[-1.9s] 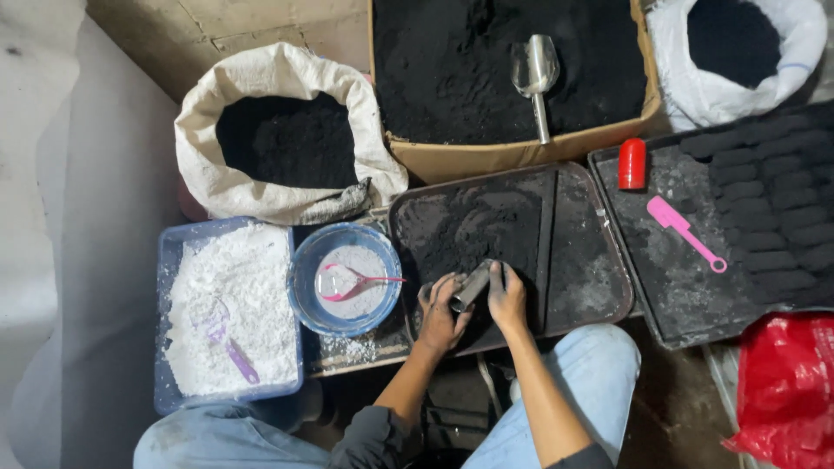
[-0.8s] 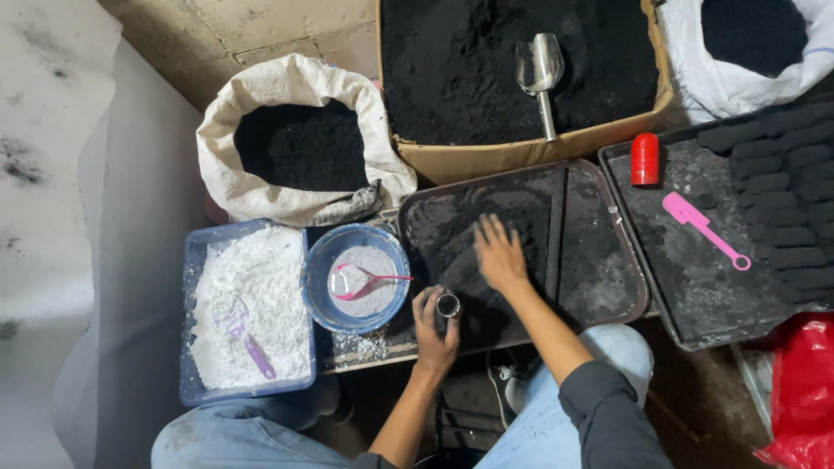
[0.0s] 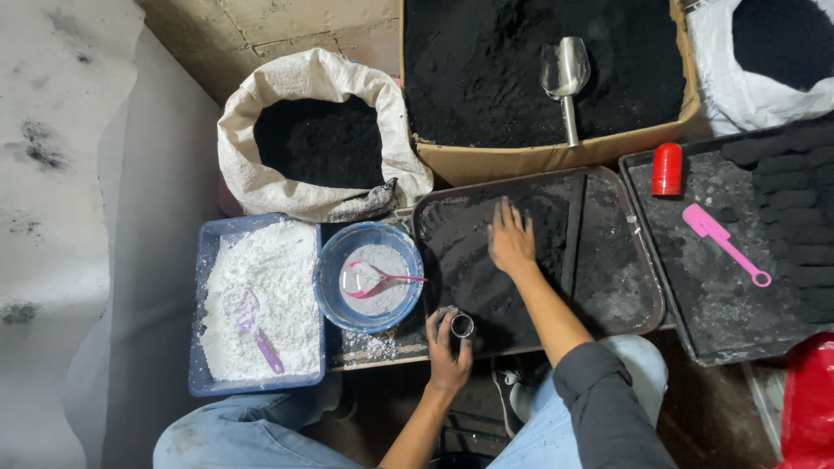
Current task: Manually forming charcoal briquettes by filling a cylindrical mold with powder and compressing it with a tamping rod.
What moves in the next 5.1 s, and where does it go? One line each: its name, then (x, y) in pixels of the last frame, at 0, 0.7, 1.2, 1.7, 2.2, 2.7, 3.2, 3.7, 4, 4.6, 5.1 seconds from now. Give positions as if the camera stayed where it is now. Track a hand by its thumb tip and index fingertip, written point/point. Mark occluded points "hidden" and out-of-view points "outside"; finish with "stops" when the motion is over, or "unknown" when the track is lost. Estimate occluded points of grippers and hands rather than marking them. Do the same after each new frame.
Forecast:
cylindrical metal mold: (460, 328) (462, 324) (474, 285) stops
left hand: (466, 332)/(455, 310) (466, 327)/(454, 307) (485, 293)/(468, 272) (492, 273)/(487, 276) stops
right hand: (487, 228)/(494, 205) (479, 235)/(490, 207) (510, 240)/(526, 214) (513, 242)/(522, 243) (525, 227)/(532, 227) (530, 231)/(532, 226) (540, 235)/(538, 228) (497, 260)/(512, 227) (511, 262)/(509, 247) (528, 234)/(538, 226) (482, 249)/(499, 219)

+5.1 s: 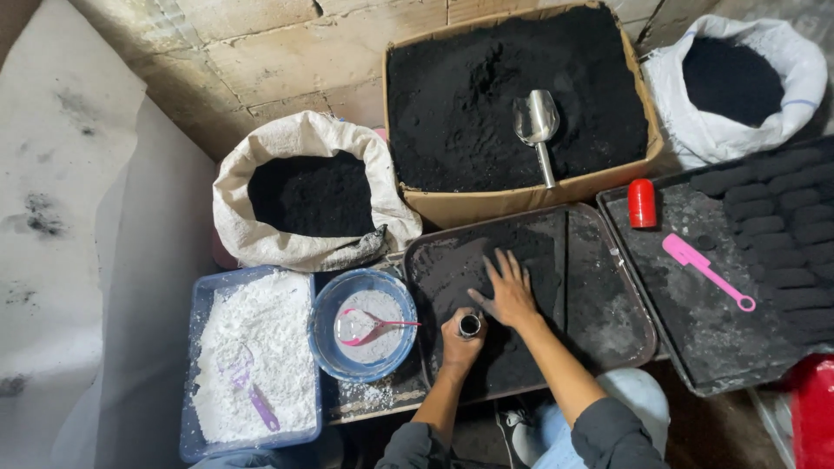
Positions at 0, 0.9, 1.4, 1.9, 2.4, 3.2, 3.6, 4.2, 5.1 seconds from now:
cylindrical metal mold: (469, 326) (470, 323) (473, 321) (479, 307) (479, 309) (479, 309) (478, 307) (476, 308) (483, 306)
left hand: (482, 318)/(478, 317) (481, 316)/(478, 314) (483, 315)/(479, 313) (494, 307)/(491, 294) (465, 288)/(477, 304) (493, 301)/(489, 300) stops
right hand: (472, 292)/(486, 261) (518, 272)/(518, 283) (508, 273)/(493, 291) (499, 263)/(492, 277) (483, 279)/(478, 286) (501, 322)/(496, 279) (506, 307)/(502, 283) (481, 260)/(491, 270) (483, 259)/(488, 239)

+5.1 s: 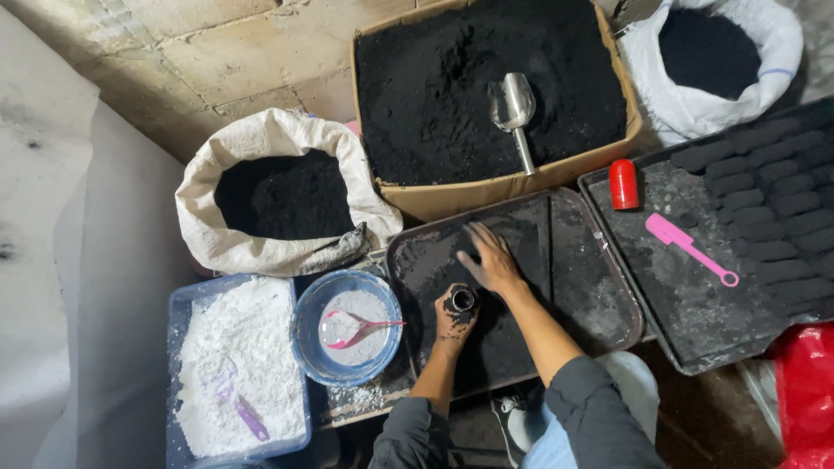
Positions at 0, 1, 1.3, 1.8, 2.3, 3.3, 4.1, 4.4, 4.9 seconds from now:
right hand: (461, 253)/(465, 232) (475, 273)/(468, 288) (480, 280)/(478, 276) (474, 311)/(467, 287) (494, 288)/(497, 303) (466, 282)/(460, 270) (459, 329)/(462, 302) stops

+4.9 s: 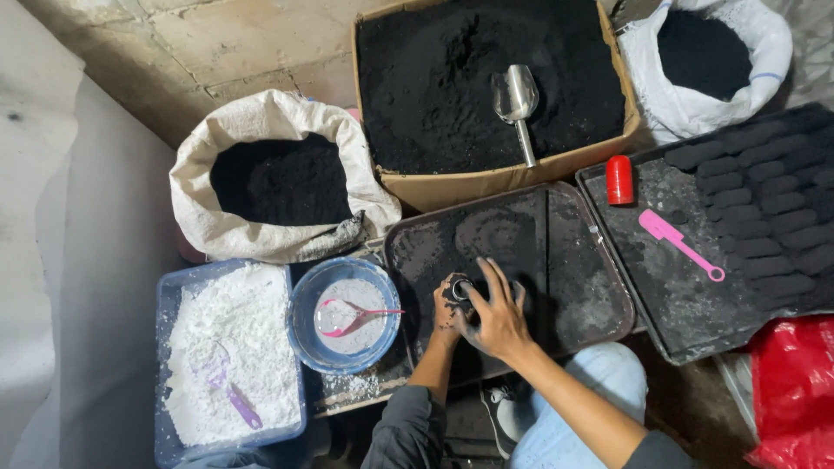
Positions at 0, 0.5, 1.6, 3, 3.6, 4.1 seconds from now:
long black tamping rod: (541, 271) (541, 271) (541, 271) (539, 273) (558, 262) (605, 253)
left hand: (478, 298)/(469, 280) (483, 291)/(467, 289) (483, 294)/(470, 281) (469, 284)/(468, 278) stops
right hand: (460, 313)/(464, 288) (459, 313)/(463, 291) (467, 309)/(469, 290) (532, 259)/(546, 260) (552, 231)/(555, 241) (591, 222)/(585, 266)

